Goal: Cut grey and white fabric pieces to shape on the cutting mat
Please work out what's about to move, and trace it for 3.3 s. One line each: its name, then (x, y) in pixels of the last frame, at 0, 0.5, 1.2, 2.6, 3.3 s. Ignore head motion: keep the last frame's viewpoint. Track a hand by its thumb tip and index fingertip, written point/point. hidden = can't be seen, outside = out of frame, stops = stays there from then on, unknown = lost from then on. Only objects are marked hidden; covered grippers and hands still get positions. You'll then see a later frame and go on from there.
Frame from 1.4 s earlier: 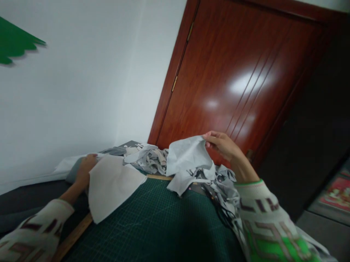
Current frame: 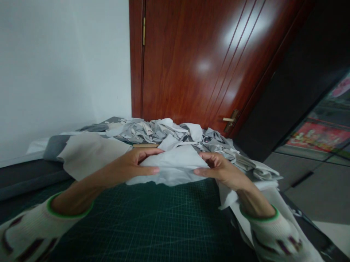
light grey fabric piece: (172, 166) (173, 186) (168, 235) (176, 233) (187, 221)
left hand: (162, 173)/(167, 160) (164, 166)/(165, 162) (139, 246)/(140, 248) outside (186, 222)/(191, 201)
right hand: (192, 176)/(195, 171) (204, 167)/(208, 168) (196, 231)/(193, 224) (209, 261)/(197, 251) outside/(190, 259)

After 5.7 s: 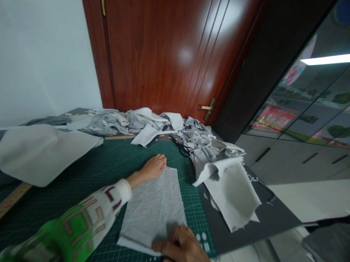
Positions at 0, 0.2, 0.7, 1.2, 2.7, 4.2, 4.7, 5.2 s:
light grey fabric piece: (155, 210) (153, 211) (160, 226) (157, 234) (163, 238) (143, 203) (155, 204) (158, 206)
right hand: outside/(155, 247) outside/(149, 247) outside/(148, 251) (176, 244)/(166, 233) outside unknown

